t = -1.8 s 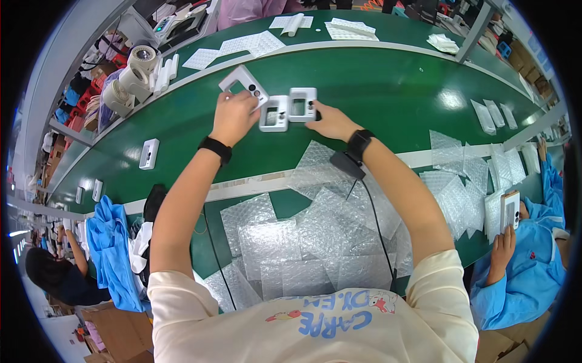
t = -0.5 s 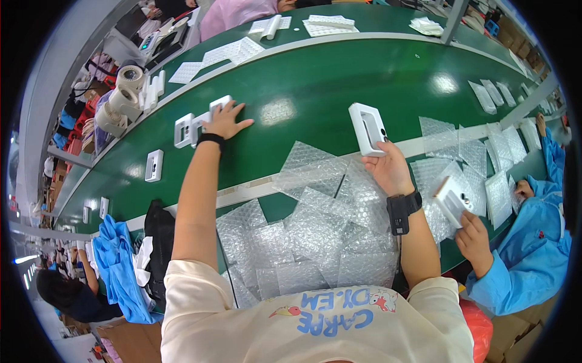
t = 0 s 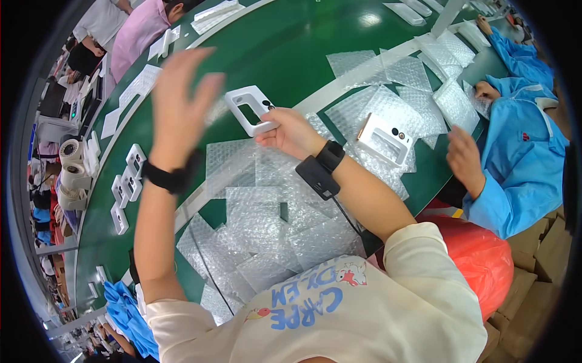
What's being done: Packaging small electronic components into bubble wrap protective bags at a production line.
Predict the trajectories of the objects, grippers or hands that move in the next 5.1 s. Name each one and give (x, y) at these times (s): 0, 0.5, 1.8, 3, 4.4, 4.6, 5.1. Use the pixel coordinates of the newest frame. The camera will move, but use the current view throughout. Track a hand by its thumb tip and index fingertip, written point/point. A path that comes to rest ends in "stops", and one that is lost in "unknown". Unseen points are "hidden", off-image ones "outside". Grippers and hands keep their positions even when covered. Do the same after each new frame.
white plastic device housing: (252, 110) (245, 112) (250, 108) (254, 114) (242, 112) (236, 122) (230, 155)
white plastic device housing: (136, 161) (136, 161) (145, 136) (123, 168) (136, 153) stops
white plastic device housing: (385, 141) hidden (169, 126) (144, 157) (154, 143) stops
bubble wrap bag: (231, 167) (231, 167) (231, 167) (231, 167) (231, 158) (230, 164) (202, 159)
left hand: (217, 75)/(208, 53) (381, 157)/(379, 156) (169, 137)/(156, 126) (153, 150)/(148, 141) (234, 154)/(224, 164) (226, 162)/(215, 167) (194, 148)/(192, 146)
right hand: (265, 115)/(257, 116) (258, 116)/(253, 120) (276, 114)/(268, 114) (281, 118)/(273, 117) (258, 121)/(253, 111) (250, 133)/(248, 113) (245, 154)/(234, 134)

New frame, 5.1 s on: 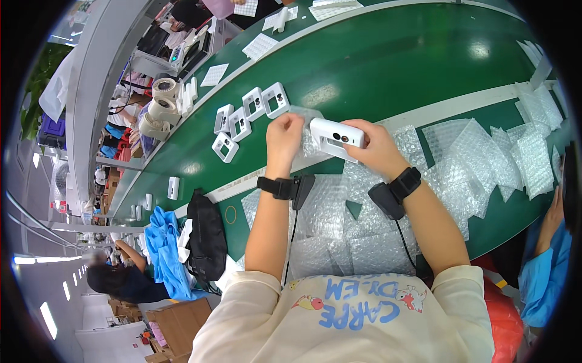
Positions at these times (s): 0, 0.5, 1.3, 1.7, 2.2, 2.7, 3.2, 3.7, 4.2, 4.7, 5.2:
white plastic device housing: (337, 140) (347, 113) (397, 77) (407, 79) (431, 73) stops
white plastic device housing: (254, 103) (254, 103) (254, 103) (254, 103) (254, 103) (254, 103) (254, 103) (254, 103) (254, 103) (316, 83) (288, 91)
white plastic device housing: (239, 124) (239, 124) (239, 124) (239, 124) (239, 124) (239, 124) (239, 124) (239, 124) (239, 124) (239, 124) (281, 96)
white plastic device housing: (223, 119) (223, 119) (223, 119) (223, 119) (223, 119) (223, 119) (223, 119) (257, 96) (245, 141) (252, 129) (261, 136)
white plastic device housing: (225, 147) (225, 147) (225, 147) (225, 147) (225, 147) (225, 147) (225, 147) (225, 147) (225, 147) (276, 114) (262, 115)
white plastic device housing: (276, 100) (276, 100) (276, 100) (276, 100) (276, 100) (276, 100) (276, 100) (320, 75) (329, 70) (344, 72) (330, 76)
bubble wrap bag: (307, 136) (335, 105) (396, 77) (406, 79) (431, 73) stops
left hand: (302, 123)/(300, 122) (356, 133)/(353, 130) (201, 339)/(216, 346) outside outside (147, 361)/outside (251, 123)/(246, 108) (258, 108)/(260, 106) (254, 156)/(251, 144) (281, 136)/(275, 111) (315, 103)/(302, 87)
right hand: (348, 146)/(344, 125) (365, 126)/(366, 112) (402, 99)/(410, 90) (405, 104)/(415, 92) (392, 104)/(390, 96) (377, 116)/(373, 109) (346, 123)/(340, 114) (325, 98)/(314, 77) (328, 99)/(322, 83) (324, 103)/(328, 93) (320, 110)/(324, 100)

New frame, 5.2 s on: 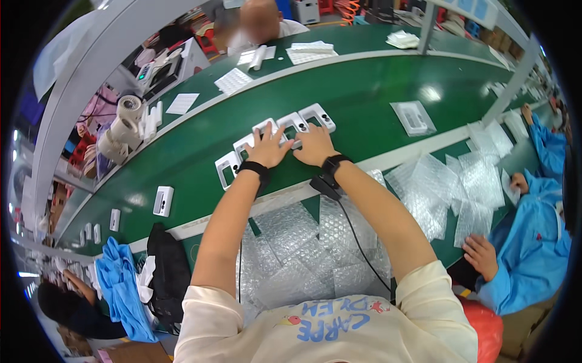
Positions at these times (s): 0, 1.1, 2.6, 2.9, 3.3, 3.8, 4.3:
white plastic device housing: (293, 128) (313, 110) stops
white plastic device housing: (266, 132) (340, 107) stops
white plastic device housing: (246, 149) (276, 125) stops
white plastic device housing: (317, 119) (338, 105) (338, 105) (338, 105) (338, 105) (351, 91) (280, 119)
sheet of round stickers: (234, 82) (230, 82) (270, 117) (261, 134) (282, 134) (304, 183) (304, 183)
left hand: (293, 143)/(281, 126) (227, 103)/(226, 95) (282, 135)/(271, 117) (278, 137)/(273, 118) (259, 142)/(255, 121) (287, 182)/(284, 162) (312, 133)/(296, 108)
right hand: (296, 150)/(300, 140) (309, 137)/(307, 134) (292, 138)/(291, 129) (292, 141)/(287, 132) (362, 95)/(376, 81) (375, 106)/(395, 87) (323, 111)/(318, 93)

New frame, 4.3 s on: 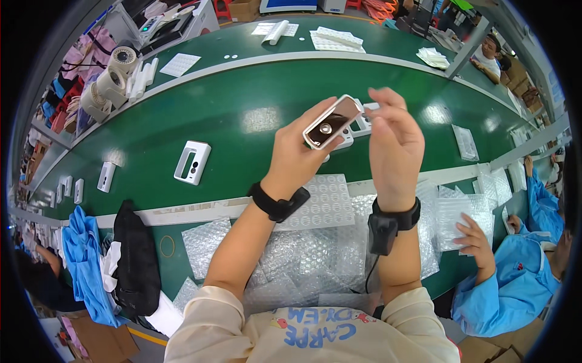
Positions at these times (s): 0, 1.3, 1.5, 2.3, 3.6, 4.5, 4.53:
white plastic device housing: (333, 123) (355, 121) (404, 110) (434, 138) (434, 138) hidden hidden
sheet of round stickers: (316, 201) (316, 201) (316, 201) (317, 212) (310, 186) (330, 160) (330, 159)
small round sticker: (371, 106) (335, 106) hidden hidden hidden hidden hidden
left hand: (342, 139)/(330, 102) (355, 132)/(342, 104) (347, 151)/(332, 105) (302, 205)/(295, 181) (288, 177)/(280, 159) (326, 134)/(314, 107) (326, 134)/(315, 107)
right hand: (369, 120)/(369, 96) (353, 138)/(348, 115) (405, 118)/(406, 117) (319, 172)/(313, 159) (309, 176)/(315, 164) (342, 134)/(337, 121) (341, 134)/(337, 123)

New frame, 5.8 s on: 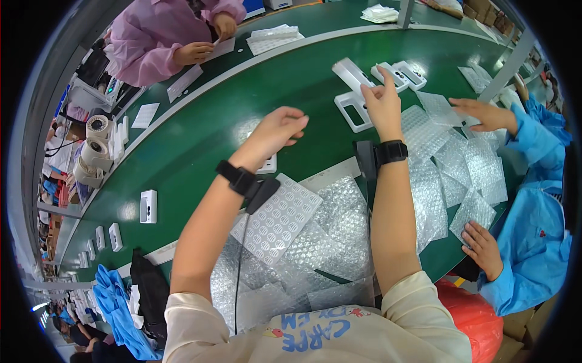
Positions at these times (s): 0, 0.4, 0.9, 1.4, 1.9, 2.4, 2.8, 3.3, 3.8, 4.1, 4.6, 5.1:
white plastic device housing: (353, 112) (353, 112) (353, 112) (353, 112) (353, 112) (387, 100) (394, 97) (371, 116) stops
white plastic device housing: (353, 78) (274, 91) (262, 112) (252, 124) (339, 94) (354, 115) stops
sheet of round stickers: (276, 218) (276, 218) (276, 218) (276, 218) (276, 218) (274, 216) (271, 199) (267, 183) (248, 184) (243, 192) (233, 197) (233, 195)
left hand: (307, 122)/(303, 123) (290, 91)/(281, 75) (289, 123)/(276, 90) (291, 124)/(279, 94) (290, 172)/(274, 135) (257, 205)/(253, 185) (254, 190)/(252, 178) (262, 182)/(260, 172) (240, 185)/(243, 170) (239, 191)/(240, 174) (232, 194)/(222, 175) (231, 198)/(223, 183)
right hand: (362, 89)/(377, 70) (297, 106)/(291, 79) (287, 95)/(278, 93) (285, 100)/(281, 89) (349, 99)/(353, 91) (391, 110)/(392, 105) (398, 107)/(399, 103) (288, 131)/(280, 115) (266, 159)/(253, 132) (252, 173)/(238, 144) (241, 167)/(235, 150) (238, 162)/(233, 155)

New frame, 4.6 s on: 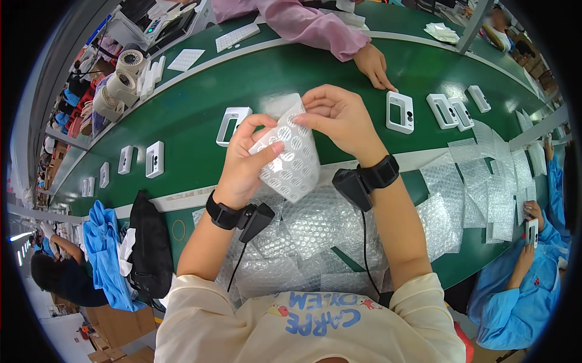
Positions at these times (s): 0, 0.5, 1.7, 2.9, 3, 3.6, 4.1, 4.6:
white plastic device housing: (155, 159) (155, 159) (155, 159) (230, 150) (246, 165) (242, 174) (204, 138) (202, 136)
sheet of round stickers: (287, 150) (288, 148) (294, 218) stops
small round sticker: hidden hidden (313, 84) (278, 126) (251, 154) (244, 164) hidden hidden
left hand: (283, 148)/(278, 126) (281, 152)/(276, 135) (275, 197)/(275, 184) (209, 153)/(203, 140) (222, 164)/(216, 146) (238, 170)/(233, 151) (198, 138)/(191, 132) (274, 214)/(271, 192)
right hand: (300, 123)/(297, 106) (300, 118)/(295, 109) (333, 85)/(320, 85) (284, 122)/(278, 120) (263, 144)/(255, 143) (250, 158)/(248, 158) (349, 106)/(348, 102) (359, 159)/(361, 156)

